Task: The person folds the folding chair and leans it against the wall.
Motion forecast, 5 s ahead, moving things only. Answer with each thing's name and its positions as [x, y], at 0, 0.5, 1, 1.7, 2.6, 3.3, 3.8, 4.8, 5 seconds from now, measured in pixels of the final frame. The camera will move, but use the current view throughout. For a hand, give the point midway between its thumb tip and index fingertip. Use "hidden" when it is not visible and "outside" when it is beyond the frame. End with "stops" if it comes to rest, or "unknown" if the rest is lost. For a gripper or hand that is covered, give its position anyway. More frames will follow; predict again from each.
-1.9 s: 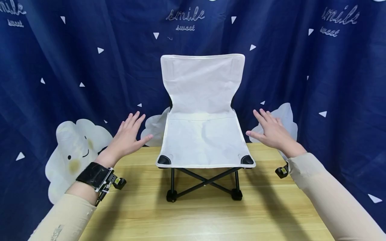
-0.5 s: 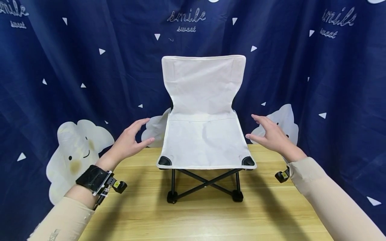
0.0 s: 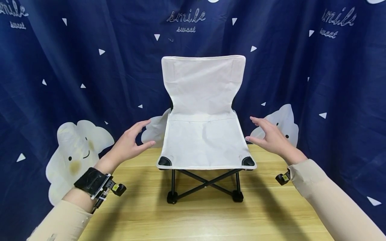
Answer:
left hand: [150, 132] [151, 135] [151, 137] [151, 144] [153, 153] [155, 158] [155, 161] [162, 166] [162, 168]
right hand: [249, 128] [248, 130] [248, 132] [248, 137] [247, 143] [245, 149] [245, 154] [244, 162] [244, 165]

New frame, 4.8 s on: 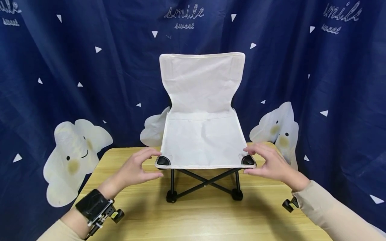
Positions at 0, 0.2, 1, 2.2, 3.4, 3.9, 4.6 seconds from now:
right hand: [244, 161] [244, 164] [245, 167] [247, 167] [248, 168] [247, 168] [246, 164]

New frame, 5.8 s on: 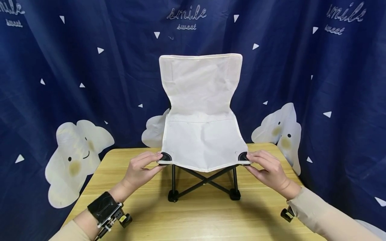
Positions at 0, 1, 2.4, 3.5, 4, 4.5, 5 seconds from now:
left hand: [162, 162] [164, 157] [166, 152] [169, 147] [171, 144] [172, 143] [174, 141]
right hand: [245, 162] [243, 157] [240, 152] [236, 147] [235, 144] [233, 143] [232, 141]

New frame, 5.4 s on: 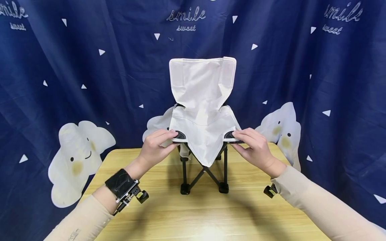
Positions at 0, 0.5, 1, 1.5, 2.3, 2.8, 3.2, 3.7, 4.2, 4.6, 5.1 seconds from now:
left hand: [176, 139] [177, 138] [178, 137] [181, 135] [184, 133] [187, 132] [188, 131] [190, 130] [191, 129] stops
right hand: [231, 138] [229, 137] [228, 136] [226, 134] [223, 132] [220, 131] [218, 131] [216, 130] [214, 129] stops

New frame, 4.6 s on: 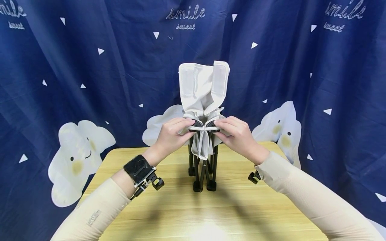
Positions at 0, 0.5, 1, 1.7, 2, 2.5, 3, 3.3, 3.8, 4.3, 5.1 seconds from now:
left hand: [193, 127] [193, 127] [192, 128] [190, 128] [190, 130] [187, 130] [182, 130] [179, 132] [171, 135] [168, 137] [168, 143]
right hand: [213, 127] [213, 128] [212, 128] [213, 129] [213, 128] [217, 129] [222, 129] [223, 130] [227, 130] [232, 132] [236, 136]

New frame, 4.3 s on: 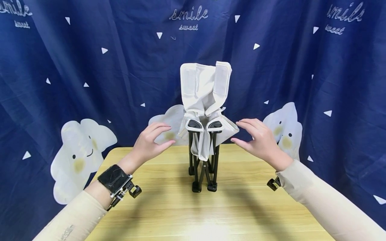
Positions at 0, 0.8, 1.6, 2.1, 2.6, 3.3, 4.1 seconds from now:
left hand: [171, 136] [170, 142] [171, 150] [171, 156] [171, 162] [173, 162] [183, 166]
right hand: [234, 131] [237, 135] [238, 144] [238, 149] [239, 154] [237, 156] [229, 158]

